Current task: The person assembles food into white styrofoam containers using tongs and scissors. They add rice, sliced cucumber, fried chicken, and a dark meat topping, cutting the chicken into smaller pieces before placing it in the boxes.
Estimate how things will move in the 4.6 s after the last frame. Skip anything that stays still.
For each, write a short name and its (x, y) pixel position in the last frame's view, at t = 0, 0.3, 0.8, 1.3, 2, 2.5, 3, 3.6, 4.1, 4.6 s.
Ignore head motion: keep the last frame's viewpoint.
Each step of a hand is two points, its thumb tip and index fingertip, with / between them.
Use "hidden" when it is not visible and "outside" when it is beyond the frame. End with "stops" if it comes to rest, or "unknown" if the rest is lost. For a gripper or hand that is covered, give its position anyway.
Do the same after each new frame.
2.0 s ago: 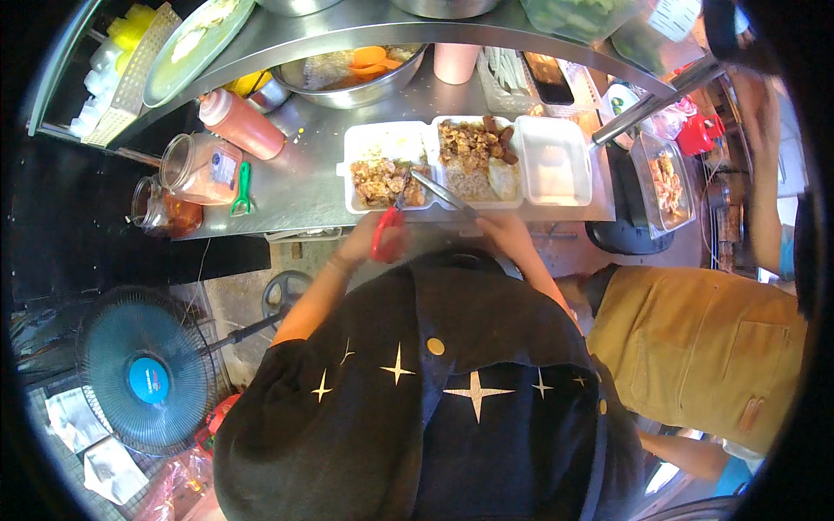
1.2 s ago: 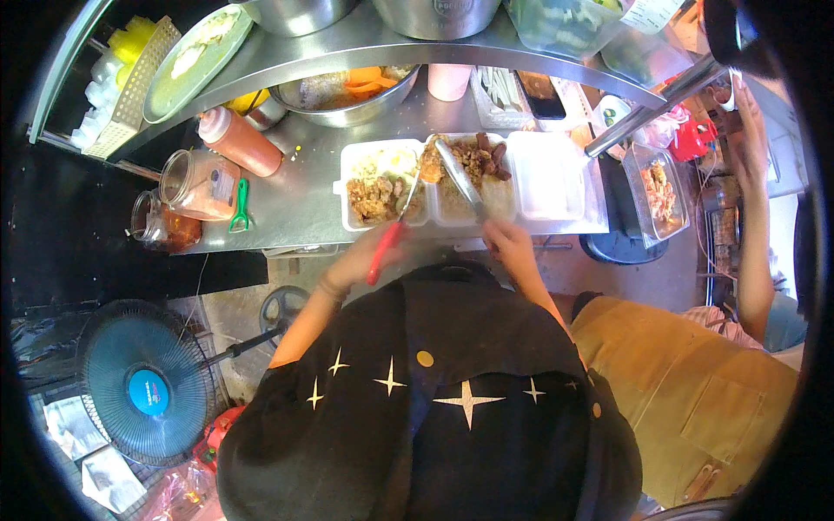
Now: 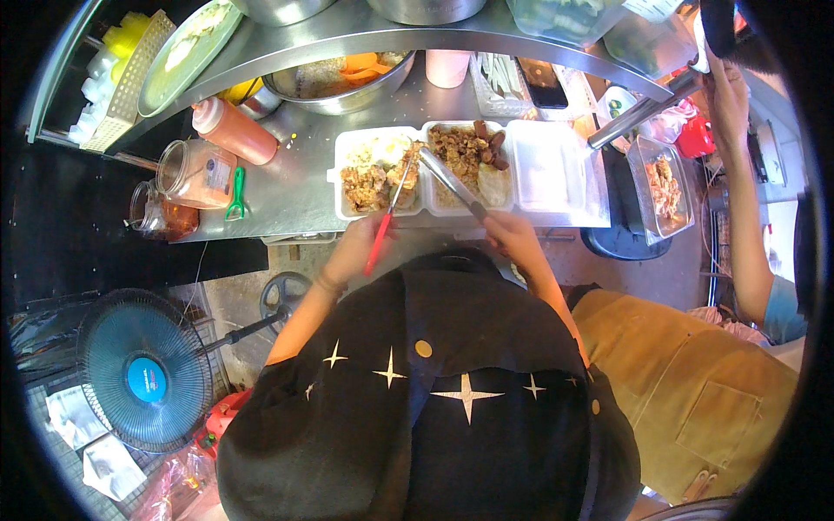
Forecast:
red-handled scissors: (387, 219) (385, 222) (387, 215) (378, 209) (359, 215) (463, 200) (587, 193) (655, 193) stops
metal tongs: (456, 186) (445, 201) (441, 198) (442, 194) (454, 201) (635, 237) (660, 218) (670, 220) stops
metal pot of dark meat: (425, 8) (425, 8) (425, 8) (425, 8) (425, 8) (425, 8) (425, 8) (425, 8) (425, 8) outside
piece of fried chicken: (407, 164) (404, 184) (403, 190) (403, 190) hidden hidden hidden hidden hidden hidden
left hand: (388, 238)/(390, 225) (390, 241)/(393, 234) (395, 233)/(393, 241) (387, 224)/(385, 233) (354, 224)/(342, 226) (462, 222)/(456, 208) (654, 199)/(648, 190) (554, 262)/(563, 254) (374, 5)/(365, 42) outside/(395, 13)
right hand: (485, 219)/(478, 225) (477, 228)/(476, 236) (476, 222)/(477, 220) (468, 223)/(479, 206) (482, 236)/(493, 214) (627, 264)/(615, 256) (650, 237)/(663, 232) (620, 251)/(616, 233) (602, 280)/(585, 264) (648, 47)/(663, 10)

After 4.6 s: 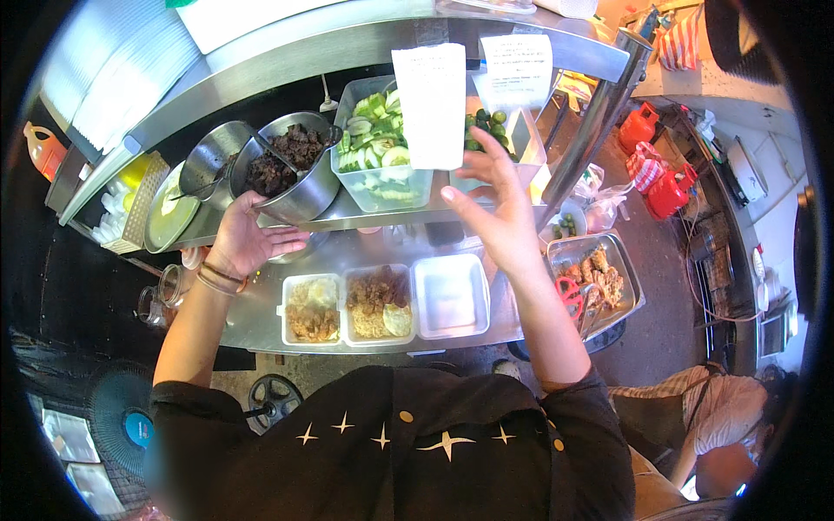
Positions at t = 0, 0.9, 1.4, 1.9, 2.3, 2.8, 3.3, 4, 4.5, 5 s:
metal pot of dark meat: (289, 167) (343, 283) (484, 300) (460, 431) (384, 427) (318, 377) (342, 349) (340, 338) (381, 353) (371, 361)
long metal spoon: (276, 154) (276, 154) (276, 154) (276, 154) (276, 154) (302, 340) (306, 348) (311, 319) (291, 282) (283, 267)
left hand: (262, 193)/(287, 204) (306, 350)/(321, 305) (374, 366)/(383, 312) (379, 392)/(390, 367) (318, 393)/(330, 384) (229, 351)/(236, 352) (264, 355)/(263, 351) (270, 327)/(268, 322) (260, 293)/(259, 291) (253, 294)/(251, 289)
right hand: (447, 199)/(481, 135) (454, 332)/(405, 266) (536, 344)/(522, 313) (476, 485)/(495, 456) (408, 476)/(423, 446) (352, 407)/(353, 381) (370, 374)/(371, 355) (369, 369)/(373, 345) (403, 385)/(411, 363) (395, 392)/(403, 368)

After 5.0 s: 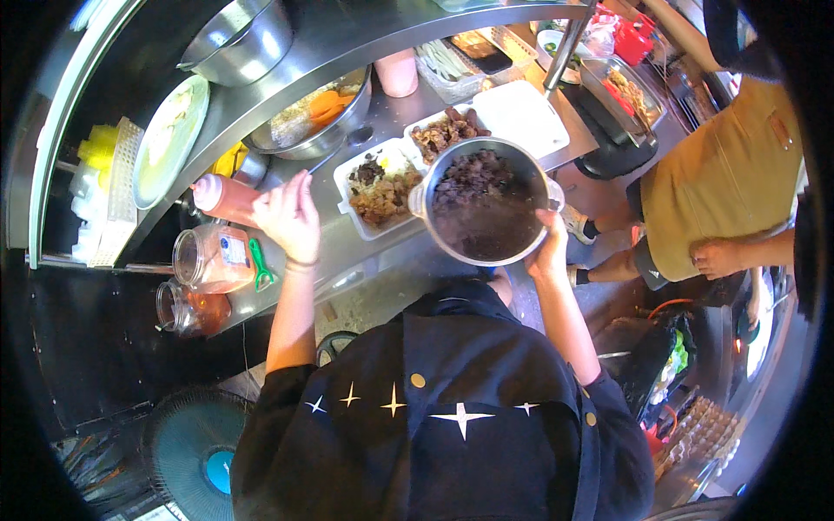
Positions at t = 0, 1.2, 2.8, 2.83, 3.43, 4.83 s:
metal pot of dark meat: (486, 202) (442, 190) (444, 209) (443, 208) (454, 206) (443, 191)
long metal spoon: (326, 159) (375, 191) (395, 197) (400, 207) (408, 236) (380, 192)
left hand: (312, 183)/(310, 175) (346, 197)/(349, 191) (356, 235)/(375, 218) (358, 237)/(379, 220) (381, 238)/(385, 230) (342, 200)/(342, 193)
right hand: (539, 212)/(525, 192) (497, 192)/(482, 176) (502, 211)/(485, 189) (503, 211)/(486, 189) (511, 210)/(495, 189) (504, 190)/(485, 169)

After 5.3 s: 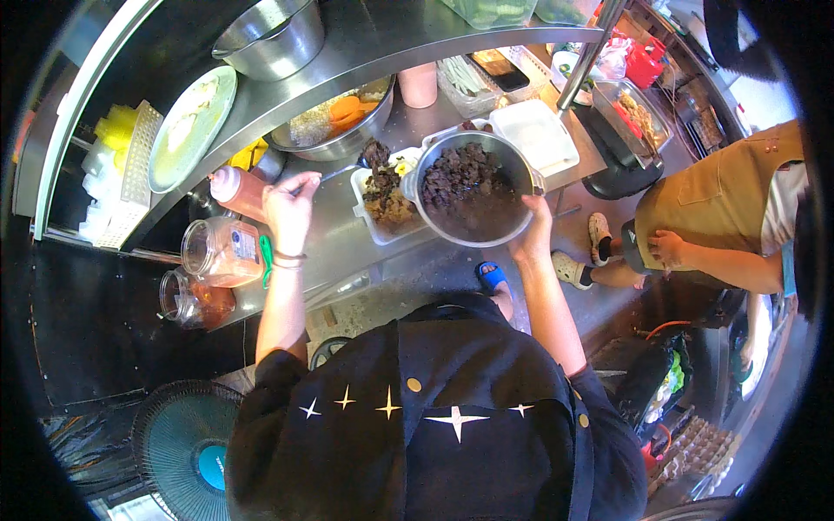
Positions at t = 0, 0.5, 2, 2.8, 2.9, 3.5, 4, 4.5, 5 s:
metal pot of dark meat: (474, 188) (518, 232) (421, 11) outside stops
long metal spoon: (339, 172) hidden outside stops
large white clamshell food box: (515, 138) (515, 138) (515, 138) (515, 138) (515, 138) (515, 138) (515, 138) (503, 153) (505, 157)
left hand: (318, 179)/(317, 177) (328, 204)/(335, 188) (186, 319)/(161, 307) (337, 178)/(316, 155) (378, 151)/(352, 128) (477, 125)/(461, 94) (439, 143)/(435, 114) (335, 228)/(318, 232) (340, 223)/(342, 233)
right hand: (527, 198)/(512, 181) (567, 244)/(556, 225) outside (500, 230)/(494, 215) (522, 275)/(515, 266) (572, 319)/(568, 316) (564, 282)/(556, 274) (559, 159)/(573, 145) (566, 168)/(568, 156)

